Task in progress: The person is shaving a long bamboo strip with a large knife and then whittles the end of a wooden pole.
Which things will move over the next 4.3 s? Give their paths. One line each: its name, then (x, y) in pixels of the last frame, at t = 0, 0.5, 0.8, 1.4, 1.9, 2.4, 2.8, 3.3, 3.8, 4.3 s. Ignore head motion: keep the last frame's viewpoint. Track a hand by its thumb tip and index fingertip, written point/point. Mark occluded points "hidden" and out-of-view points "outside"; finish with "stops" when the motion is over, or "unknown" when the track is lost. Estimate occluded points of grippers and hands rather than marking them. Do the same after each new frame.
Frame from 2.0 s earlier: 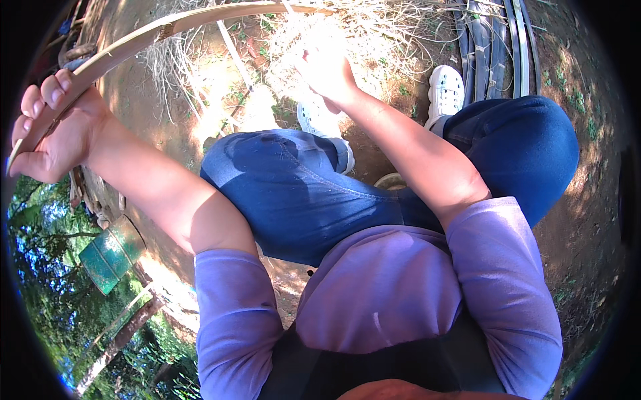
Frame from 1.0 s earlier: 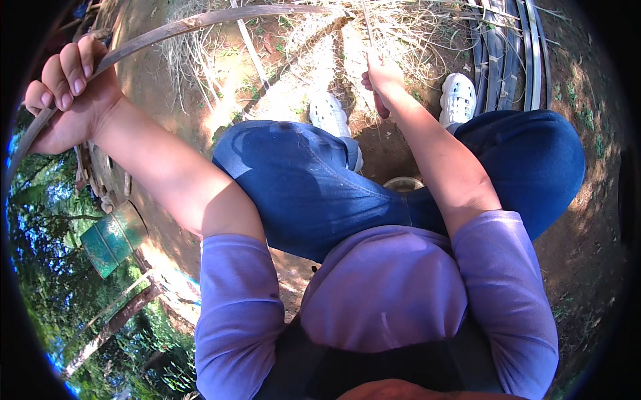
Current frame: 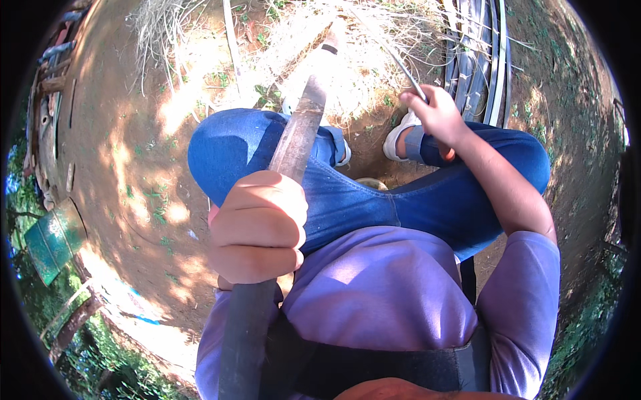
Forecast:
large knife with wooden handle: (406, 72) (310, 154) (374, 98) (327, 121) (316, 116) (306, 113) (396, 88) (273, 156) (304, 115) (443, 91)
dark bamboo strip: (298, 135) (303, 143) (308, 141) (301, 141) (291, 139) (263, 160) (283, 165) (282, 152) (266, 143) (278, 121)
left hand: (303, 274)/(293, 254) (312, 279)/(301, 263) (313, 276)/(301, 261) (311, 266)/(295, 253) (290, 255)/(272, 247) outside/(222, 389) outside/(245, 394) outside/(252, 398) outside outside
right hand: (403, 97)/(409, 102) (353, 180)/(367, 179) (376, 131)/(388, 134) (366, 156)/(370, 152) (361, 148)/(363, 143) (348, 160)/(356, 155) (386, 108)/(391, 112) (341, 159)/(345, 150) (346, 157)/(360, 163) (492, 69)/(374, 84)

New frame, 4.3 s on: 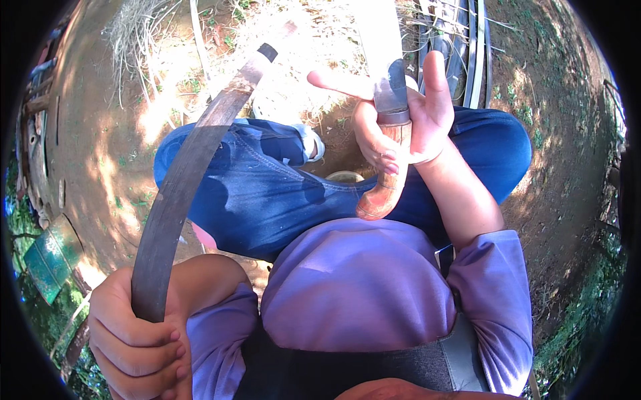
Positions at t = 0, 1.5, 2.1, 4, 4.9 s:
large knife with wooden handle: (388, 80) (217, 212) (312, 128) (321, 50) (306, 33)
dark bamboo strip: (205, 140) (194, 160) (185, 144) hidden (110, 44)
left hand: outside/(172, 389) outside/(180, 392) outside/(151, 387) unknown
right hand: (445, 48)/(313, 82) (308, 230)/(323, 208) (331, 151)/(338, 152) (318, 66)/(318, 71) (299, 58)/(305, 66)

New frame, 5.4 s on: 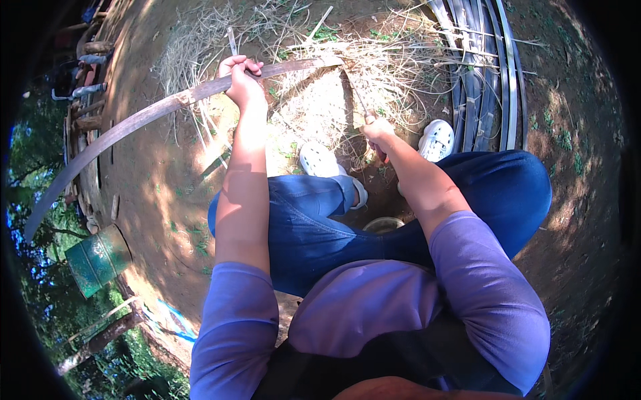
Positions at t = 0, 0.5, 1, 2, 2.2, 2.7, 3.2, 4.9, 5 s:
large knife with wooden handle: (361, 102) (357, 107) (361, 103) (364, 99) (361, 80) outside outside (558, 88) (561, 83)
dark bamboo strip: (180, 100) (184, 97) (179, 100) (182, 95) (150, 82) (146, 62) (210, 2) hidden hidden
left hand: (242, 61)/(240, 56) (242, 61)/(238, 57) (232, 71)/(229, 66) (245, 61)/(247, 48) (219, 51)/(208, 46) (176, 25)/(171, 23) outside (204, 74)/(210, 59) (199, 80)/(205, 67)
right hand: (360, 126)/(363, 131) (355, 122)/(356, 129) (356, 115)/(359, 122) (363, 118)/(366, 123) (359, 99)/(366, 103) (382, 25)/(408, 12) (368, 65)/(397, 49) (553, 106)/(554, 109) (555, 108)/(555, 110)

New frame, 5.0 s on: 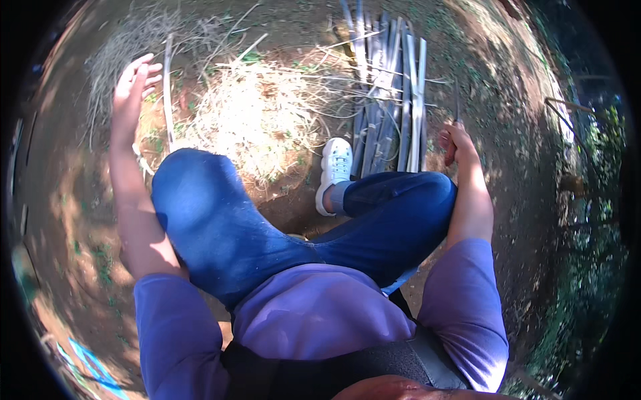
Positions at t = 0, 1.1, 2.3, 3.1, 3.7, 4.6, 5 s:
large knife with wooden handle: (458, 110) (423, 74) (375, 37) (251, 73) (283, 88) (255, 105) (250, 108)
pale bamboo strip: (168, 105) (152, 135) hidden (106, 30) (124, 35) (149, 38) (147, 37)
left hand: (145, 66)/(151, 57) (165, 186)/(170, 179) unknown
right hand: (450, 129)/(450, 132) (415, 88)/(416, 91) (367, 53)/(367, 59) (263, 110)/(267, 116) (297, 114)/(292, 116) (257, 123)/(255, 127) (250, 125)/(250, 134)

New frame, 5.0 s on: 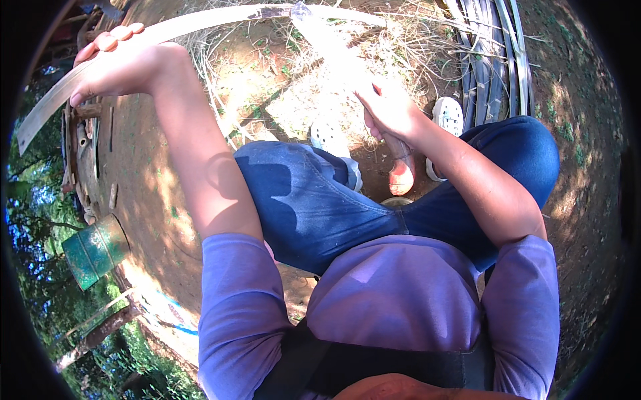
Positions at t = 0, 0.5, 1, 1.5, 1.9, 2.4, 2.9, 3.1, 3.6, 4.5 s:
large knife with wooden handle: (349, 68) (346, 61) (312, 71) (322, 70) (337, 64) (337, 66) (342, 65) (354, 62) (349, 58) (361, 52)
pale bamboo strip: (200, 20) (193, 22) (188, 21) (197, 15) (204, 15) (209, 17) (204, 17) (212, 16) (209, 13) (217, 15)
left hand: (68, 111)/(94, 51) (67, 115)/(91, 54) (58, 130)/(90, 46) (57, 122)/(89, 49) (59, 122)/(89, 49) (61, 123)/(89, 56) (57, 127)/(87, 50) (59, 124)/(86, 53) (60, 122)/(89, 51) (60, 117)/(88, 53)
right hand: (352, 85)/(353, 95) (357, 84)/(358, 91) (355, 116)/(337, 76) (368, 103)/(354, 92) (373, 97)/(374, 112) (372, 99)/(376, 115) (374, 97)/(382, 120) (377, 95)/(385, 118) (377, 92)/(379, 108) (377, 84)/(376, 99)

